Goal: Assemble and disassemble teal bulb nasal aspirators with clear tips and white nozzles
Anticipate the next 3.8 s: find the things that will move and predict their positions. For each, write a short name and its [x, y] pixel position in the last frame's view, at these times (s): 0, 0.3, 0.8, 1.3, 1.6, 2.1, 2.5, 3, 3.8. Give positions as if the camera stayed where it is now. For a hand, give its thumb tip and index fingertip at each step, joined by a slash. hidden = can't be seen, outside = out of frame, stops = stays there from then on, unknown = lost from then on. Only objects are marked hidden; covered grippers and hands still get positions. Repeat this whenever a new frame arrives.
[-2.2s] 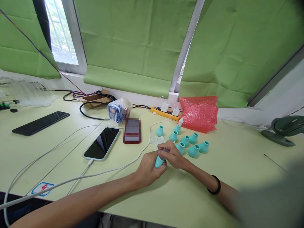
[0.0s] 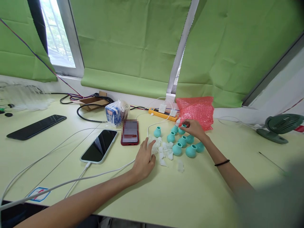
teal aspirator bulb: [181, 130] [184, 132] [181, 132] [180, 131] [179, 130] [178, 128] [178, 128] [175, 123] [165, 130]
teal aspirator bulb: [174, 130] [174, 130] [174, 130] [174, 130] [176, 128] [184, 128] [150, 146] [149, 148] [154, 160]
clear aspirator tip: [177, 124] [177, 124] [177, 124] [179, 123] [180, 123] [185, 119] [154, 137] [150, 138] [159, 148]
white aspirator nozzle: [179, 120] [179, 120] [179, 120] [181, 117] [182, 116] [185, 112] [156, 132] [150, 131] [163, 142]
left hand: [151, 155]/[156, 141] [156, 160]/[161, 147] [163, 165]/[166, 150] [164, 166]/[167, 152] [164, 165]/[168, 152] [163, 158]/[163, 140] [157, 149]/[155, 142] [155, 148]/[154, 144] [159, 161]/[158, 161]
right hand: [182, 127]/[182, 125] [184, 129]/[184, 127] [181, 130]/[183, 128] [176, 128]/[173, 121] [180, 124]/[178, 121] [185, 122]/[177, 118] [168, 119]/[165, 109] [174, 123]/[173, 121] [165, 130]/[164, 123]

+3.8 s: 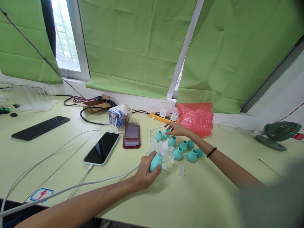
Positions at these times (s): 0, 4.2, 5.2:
teal aspirator bulb: [156, 163] [177, 163] [187, 164]
clear aspirator tip: [161, 152] [172, 152] [183, 155]
left hand: [161, 164]/[160, 164] [168, 173]/[172, 167] [174, 149]/[178, 152]
right hand: [166, 134]/[165, 128] [173, 145]/[165, 151] [183, 149]/[179, 156]

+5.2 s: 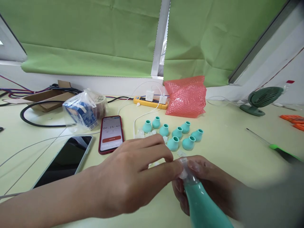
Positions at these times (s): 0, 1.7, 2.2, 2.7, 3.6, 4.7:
teal aspirator bulb: [205, 209] [215, 209] [217, 209] [218, 209] [198, 205] [189, 210]
clear aspirator tip: [187, 172] [185, 176] [187, 179] [190, 181] [183, 169] [183, 173]
left hand: [172, 170]/[181, 174] [177, 217]/[189, 198] [170, 210]/[185, 204] [167, 193]/[177, 194] [177, 170]/[178, 174] [168, 181]/[176, 188]
right hand: [188, 164]/[182, 180] [184, 163]/[189, 194] unknown

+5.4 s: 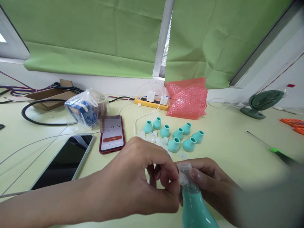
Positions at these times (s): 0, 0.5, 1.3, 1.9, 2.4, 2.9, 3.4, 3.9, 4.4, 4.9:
teal aspirator bulb: [197, 213] [198, 210] [198, 209] [201, 210] [212, 206] [195, 188] [168, 149] [168, 164] [160, 221] [163, 223]
clear aspirator tip: [187, 177] [187, 174] [185, 176] [186, 176] [193, 168] [183, 155] [184, 139] [187, 155] [180, 226] [174, 212]
left hand: [173, 187]/[172, 192] [184, 186]/[182, 184] [170, 184]/[174, 193] [166, 183]/[171, 190] [162, 160]/[165, 168] [154, 144]/[151, 152] outside [153, 188]/[155, 186] outside/[162, 208] outside/[165, 221]
right hand: [188, 172]/[172, 184] [187, 168]/[172, 174] [184, 169]/[173, 183] [184, 168]/[175, 185] [194, 159]/[176, 164] [183, 146]/[174, 153] [185, 140]/[185, 138] [186, 155]/[188, 155] outside/[187, 227] [174, 219]/[182, 216]

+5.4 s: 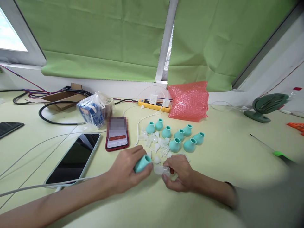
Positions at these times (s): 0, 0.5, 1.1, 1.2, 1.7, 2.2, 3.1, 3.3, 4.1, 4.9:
teal aspirator bulb: [143, 163] [148, 163] [148, 160] [145, 152] [145, 116] [145, 121] stops
left hand: [151, 163]/[145, 167] [153, 166]/[154, 159] [151, 161]/[149, 157] [149, 155]/[146, 151] [147, 115]/[145, 114] [147, 125]/[147, 116] [152, 161]/[156, 157] [150, 165]/[149, 155] [150, 168]/[158, 163] [150, 169]/[154, 169]
right hand: [165, 175]/[165, 173] [160, 158]/[157, 151] [161, 154]/[153, 144] [158, 161]/[151, 149] [141, 171]/[132, 159] [160, 164]/[153, 158] [167, 163]/[164, 160] [168, 162]/[164, 158] [166, 159]/[163, 160] [166, 172]/[163, 172]

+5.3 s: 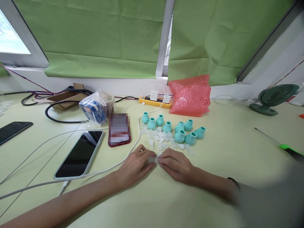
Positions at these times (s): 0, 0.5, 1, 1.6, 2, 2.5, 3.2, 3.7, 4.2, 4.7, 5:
left hand: [154, 163]/[157, 157] [153, 163]/[156, 162] stops
right hand: [162, 165]/[159, 165] [161, 164]/[157, 163] [160, 166]/[155, 163] [161, 163]/[156, 163] [162, 164]/[157, 164] [162, 164]/[157, 164] [162, 163]/[157, 163] [162, 164]/[156, 161] [162, 164]/[156, 164] [162, 165]/[154, 160] [162, 164]/[154, 159]

